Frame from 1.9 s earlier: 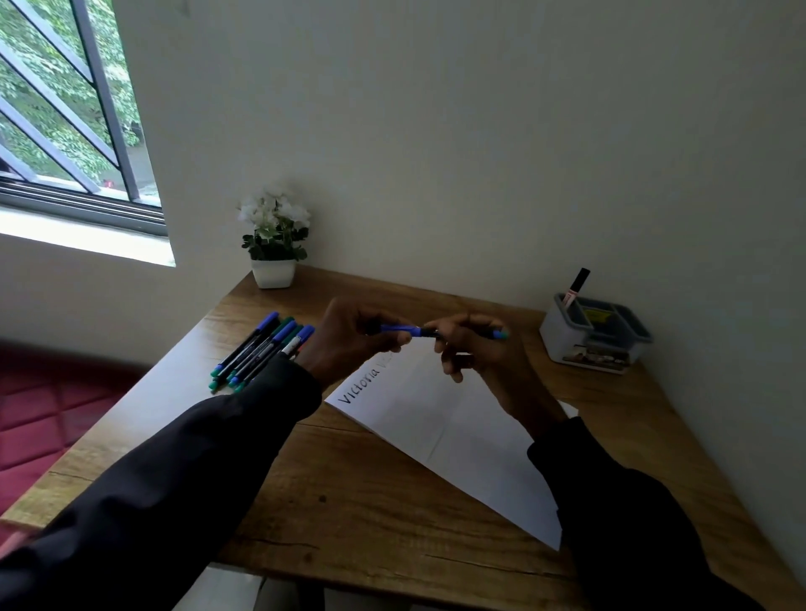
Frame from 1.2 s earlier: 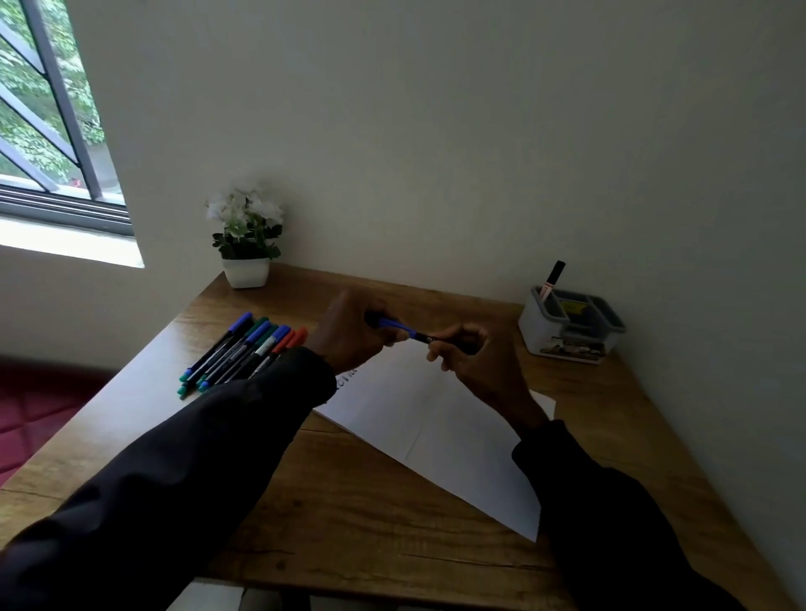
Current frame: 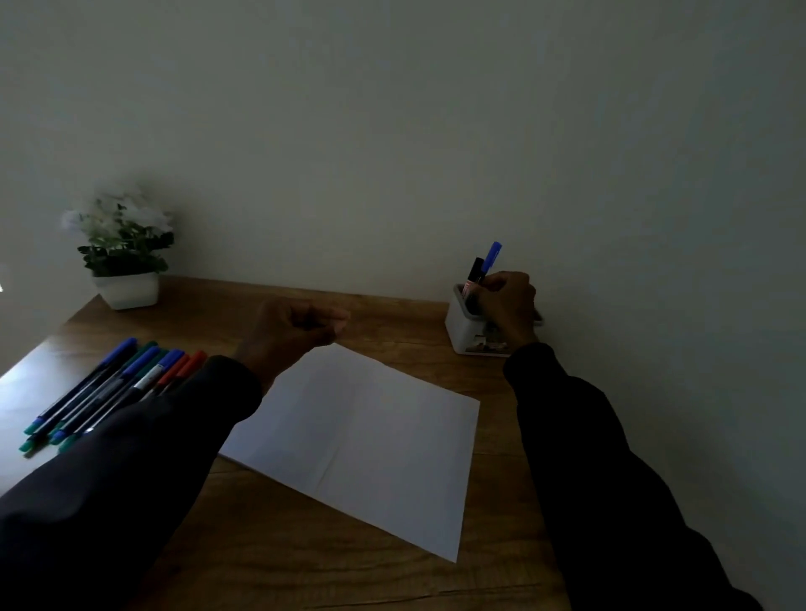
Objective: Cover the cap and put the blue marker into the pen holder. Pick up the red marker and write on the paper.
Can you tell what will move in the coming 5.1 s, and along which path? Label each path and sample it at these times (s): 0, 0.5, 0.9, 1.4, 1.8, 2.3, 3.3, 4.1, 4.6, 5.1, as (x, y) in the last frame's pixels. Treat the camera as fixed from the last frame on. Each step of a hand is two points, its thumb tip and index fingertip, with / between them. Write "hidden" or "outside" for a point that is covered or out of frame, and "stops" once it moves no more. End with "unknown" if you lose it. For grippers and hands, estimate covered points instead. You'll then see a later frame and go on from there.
red marker with black barrel: (174, 380) (174, 380) (174, 380) (174, 380) (174, 380) (174, 380) (286, 316) (353, 305) (345, 345) (350, 354)
red marker cap: (193, 362) (193, 362) (193, 362) (193, 362) (193, 362) (193, 362) (244, 337) (243, 334) (263, 346) (251, 346)
left hand: (341, 330)/(343, 314) (336, 330)/(339, 315) (333, 329)/(335, 313) (281, 334)/(285, 318) (142, 356)/(147, 338) (99, 381)/(103, 364) (227, 358)/(235, 342) (233, 343)/(236, 348) (259, 345)/(251, 349) (247, 343)/(245, 339)
right hand: (470, 287)/(477, 289) (473, 284)/(478, 288) (484, 273)/(492, 266) (373, 308)/(372, 301) (255, 360)/(250, 355) (194, 379)/(174, 375) (250, 341)/(250, 328) (328, 302)/(296, 317) (321, 343)/(299, 353) (326, 347)/(302, 354)

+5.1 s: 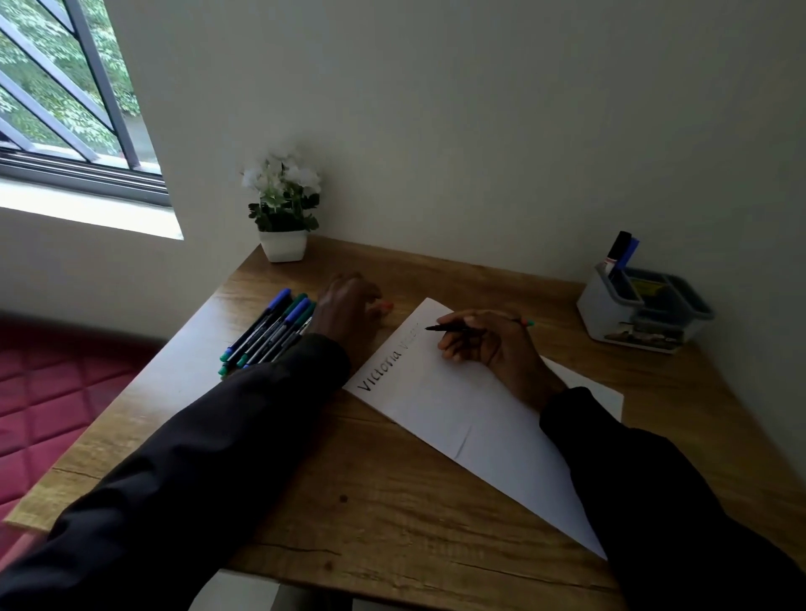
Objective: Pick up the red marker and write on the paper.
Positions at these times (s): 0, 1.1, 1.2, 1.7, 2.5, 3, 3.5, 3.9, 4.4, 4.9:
red marker with black barrel: (479, 326) (467, 303) (468, 303) (465, 306) (466, 305) (470, 305) stops
left hand: (387, 305)/(383, 300) (400, 343)/(407, 322) (400, 344)/(407, 323) (402, 344)/(412, 319) stops
right hand: (467, 317)/(439, 321) (435, 310)/(437, 315) (436, 311)/(438, 317) (433, 310)/(436, 318) (433, 310)/(436, 318) (437, 309)/(442, 317) stops

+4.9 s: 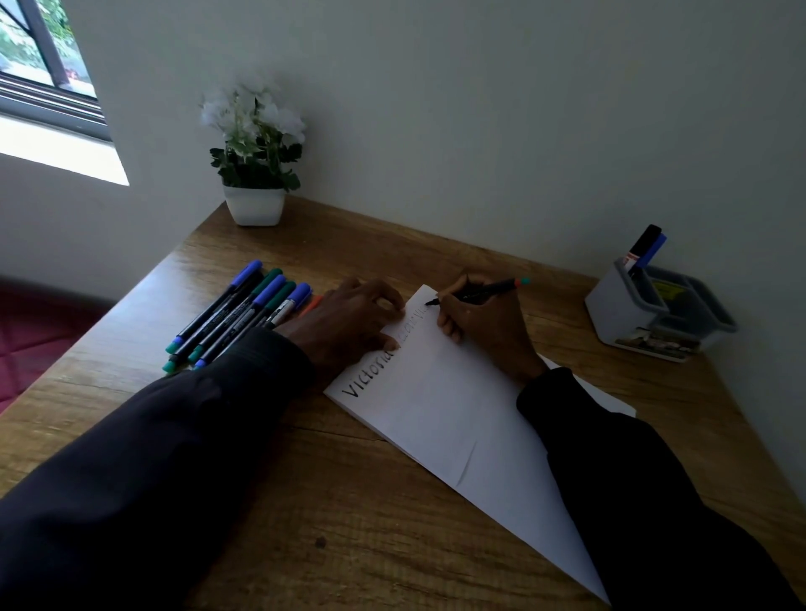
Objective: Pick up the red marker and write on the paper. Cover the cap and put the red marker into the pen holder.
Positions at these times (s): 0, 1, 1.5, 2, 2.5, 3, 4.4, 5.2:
red marker with black barrel: (477, 291) (483, 289) (482, 287) (484, 285) (483, 285) (498, 282) (508, 277) (540, 323)
red marker cap: hidden hidden hidden hidden hidden hidden (381, 303) (417, 293)
left hand: (396, 341)/(411, 305) (396, 338)/(410, 303) (397, 338)/(411, 302) (394, 341)/(410, 306) (397, 337)/(411, 302) (397, 340)/(411, 309) (385, 300)/(378, 299) (403, 301)/(415, 284)
right hand: (443, 295)/(445, 304) (447, 292)/(451, 303) (448, 291)/(449, 299) (453, 288)/(451, 295) (451, 288)/(449, 295) (463, 283)/(461, 293) (481, 267)/(475, 270) (533, 313)/(512, 311)

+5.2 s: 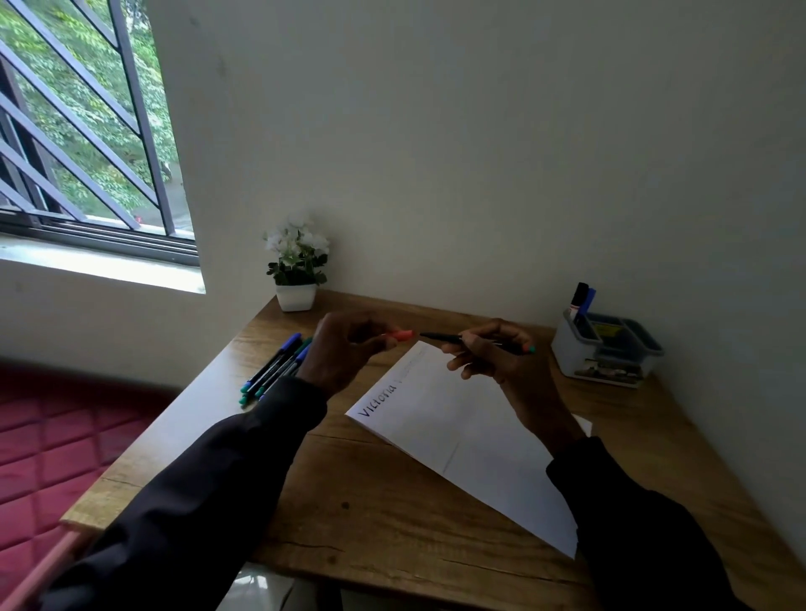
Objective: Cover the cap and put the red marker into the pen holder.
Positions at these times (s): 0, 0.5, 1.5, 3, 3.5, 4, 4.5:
red marker with black barrel: (476, 343) (477, 345) (453, 356) (617, 289) (594, 305) (586, 311) (589, 311)
red marker cap: (402, 335) (413, 342) (425, 349) (637, 267) (604, 285) (591, 295) (596, 295)
left hand: (394, 341)/(400, 329) (405, 345)/(415, 331) (420, 348)/(424, 342) (475, 335)/(477, 329) stops
right hand: (469, 335)/(460, 338) (472, 340)/(461, 341) (456, 358)/(452, 354) (605, 297)/(608, 299) (585, 317)/(590, 318) (575, 308)/(585, 320) (580, 307)/(589, 329)

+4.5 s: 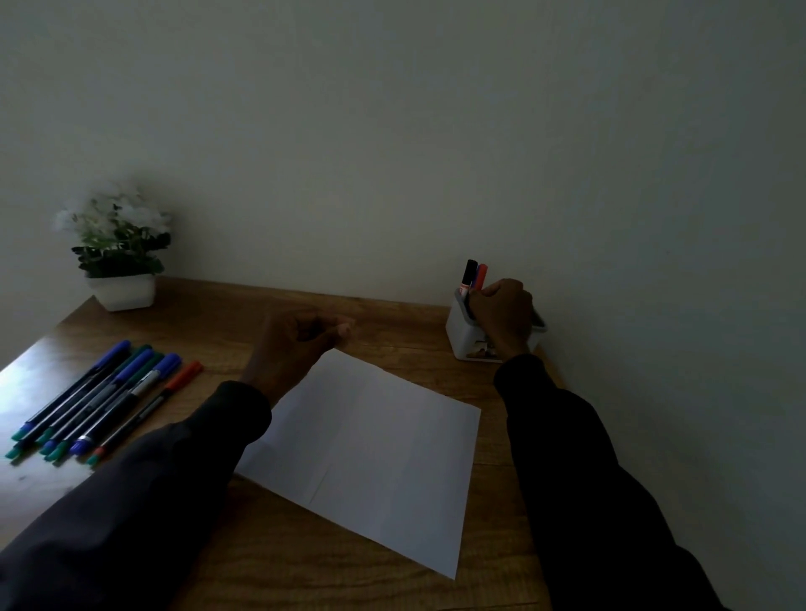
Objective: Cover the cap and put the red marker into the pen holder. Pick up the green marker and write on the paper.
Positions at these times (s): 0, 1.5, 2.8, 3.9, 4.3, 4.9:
red marker with black barrel: (145, 413) (145, 413) (276, 329) (319, 342) (315, 374) (318, 391)
red marker cap: (184, 375) (184, 375) (234, 349) (215, 371) (230, 365) (219, 377)
left hand: (347, 330)/(350, 319) (100, 376)/(111, 362) (211, 368)/(219, 355) (197, 381)/(202, 381) (233, 361)/(225, 368) (211, 391)/(221, 375)
right hand: (470, 287)/(478, 310) (217, 378)/(213, 368) (243, 344)/(243, 344) (288, 327)/(255, 351) (277, 369)/(255, 381) (281, 391)/(265, 392)

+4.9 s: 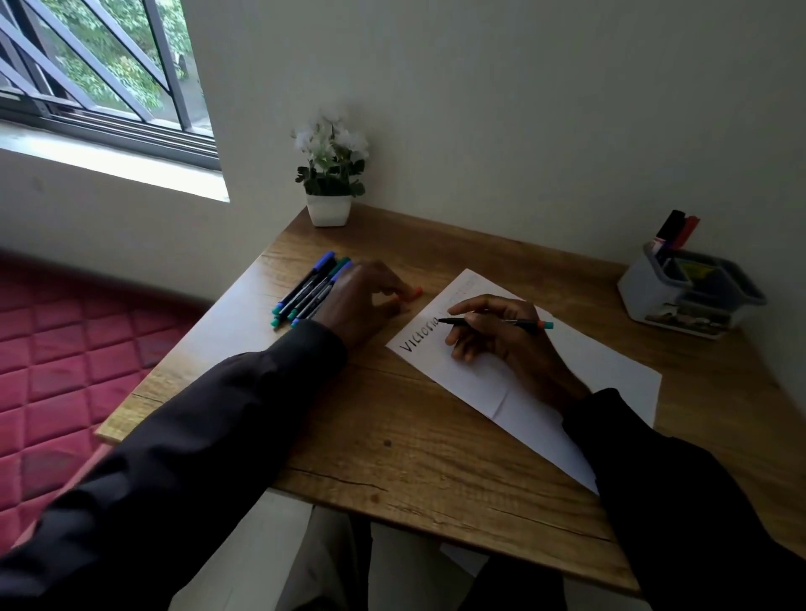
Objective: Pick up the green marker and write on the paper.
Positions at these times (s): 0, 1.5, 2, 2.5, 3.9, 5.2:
red marker with black barrel: (495, 322) (474, 346) (474, 346) (483, 346) stops
left hand: (406, 304)/(414, 292) (403, 335)/(408, 323) stops
right hand: (469, 315)/(452, 313) (425, 343)/(435, 352) (430, 349)/(438, 355) (444, 351)/(449, 357) (434, 343)/(440, 349) (438, 339)/(444, 347)

